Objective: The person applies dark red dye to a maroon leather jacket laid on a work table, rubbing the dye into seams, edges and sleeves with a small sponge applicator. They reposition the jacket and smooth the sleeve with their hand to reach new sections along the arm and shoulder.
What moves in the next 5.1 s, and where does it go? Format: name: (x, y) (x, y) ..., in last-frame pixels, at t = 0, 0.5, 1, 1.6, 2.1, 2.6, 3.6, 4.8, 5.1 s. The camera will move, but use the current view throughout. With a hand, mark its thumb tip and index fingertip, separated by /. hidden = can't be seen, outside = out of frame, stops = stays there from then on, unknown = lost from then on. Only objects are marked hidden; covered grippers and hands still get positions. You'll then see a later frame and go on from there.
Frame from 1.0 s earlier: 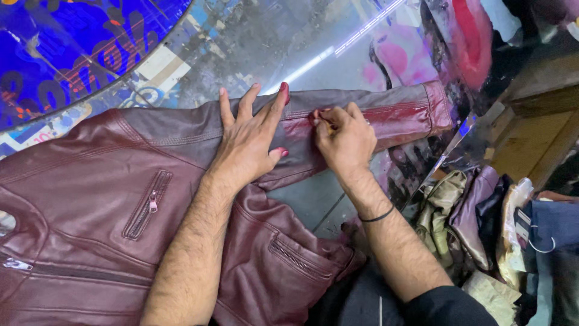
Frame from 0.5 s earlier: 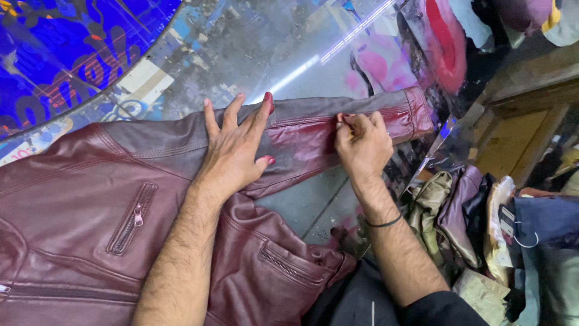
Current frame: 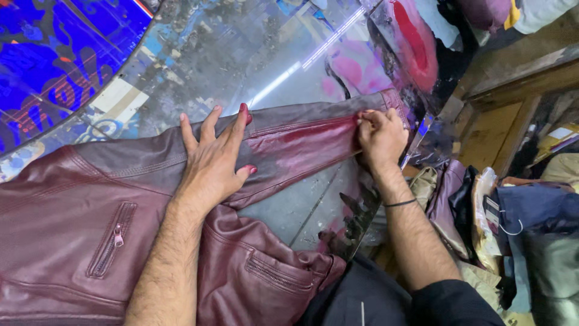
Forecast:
small orange dye-stained sponge: (360, 120) (257, 141) (388, 105) (318, 119) (264, 146) (303, 167) (260, 171) (259, 176) (265, 168)
left hand: (253, 172)/(242, 105) (249, 174)/(238, 105) (252, 173)/(240, 104) (252, 171)/(242, 105) (243, 156)/(238, 102) (252, 193)/(244, 116) stops
right hand: (360, 118)/(363, 115) (268, 158)/(261, 145) (380, 118)/(377, 115) (311, 139)/(308, 130) (280, 161)/(268, 162) (311, 173)/(300, 175) (283, 179)/(269, 172) (280, 177)/(269, 173) (279, 173)/(270, 167)

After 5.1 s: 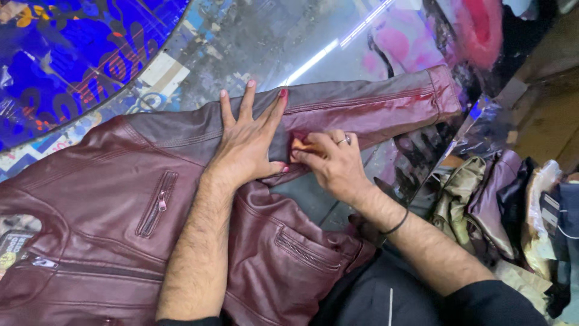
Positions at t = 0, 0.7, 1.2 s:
small orange dye-stained sponge: (299, 146) (308, 157) (292, 139)
right hand: (314, 152)/(305, 145) (323, 173)/(319, 162) (311, 154)/(309, 140)

